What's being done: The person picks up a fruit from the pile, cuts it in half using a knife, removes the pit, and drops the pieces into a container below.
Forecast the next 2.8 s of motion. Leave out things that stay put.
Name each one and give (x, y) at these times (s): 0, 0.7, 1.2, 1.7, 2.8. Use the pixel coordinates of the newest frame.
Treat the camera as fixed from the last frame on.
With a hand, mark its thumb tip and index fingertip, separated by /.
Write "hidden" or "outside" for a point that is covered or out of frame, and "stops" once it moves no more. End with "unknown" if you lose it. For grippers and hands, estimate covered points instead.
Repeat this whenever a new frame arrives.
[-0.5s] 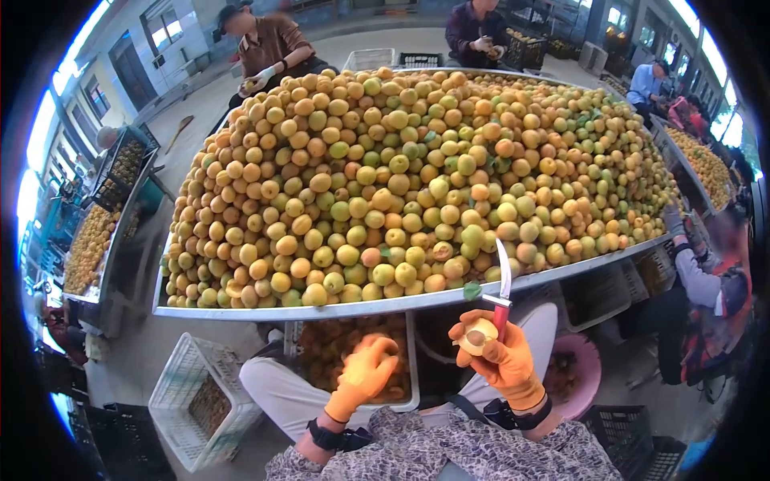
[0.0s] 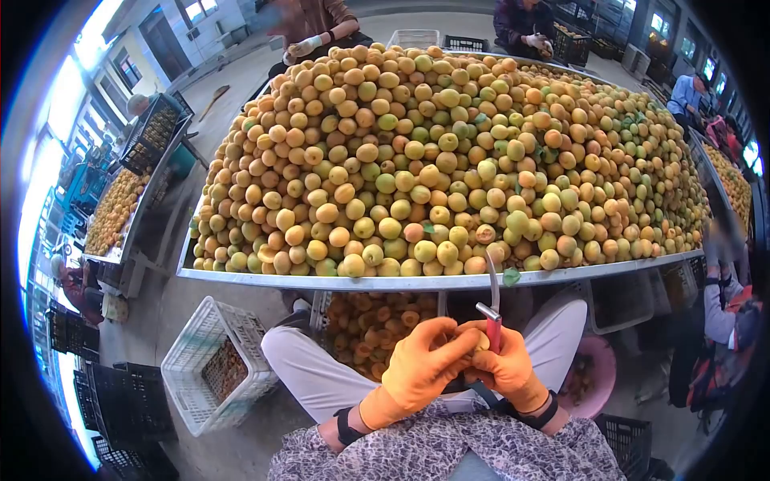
red-handled knife: (494, 309) (430, 305) (544, 304) (511, 288) (467, 346)
cut apricot half: (478, 343) (404, 326) hidden hidden hidden
whole orange apricot: (413, 232) (413, 232) (422, 212) (423, 235) (435, 323)
left hand: (464, 360)/(473, 337) (393, 364)/(398, 359) (427, 226)/(433, 212) (428, 248)/(428, 221) (431, 328)/(449, 300)
right hand: (469, 354)/(460, 331) (425, 337)/(424, 303) (522, 320)/(520, 305) (513, 307)/(505, 305) (484, 356)/(475, 370)

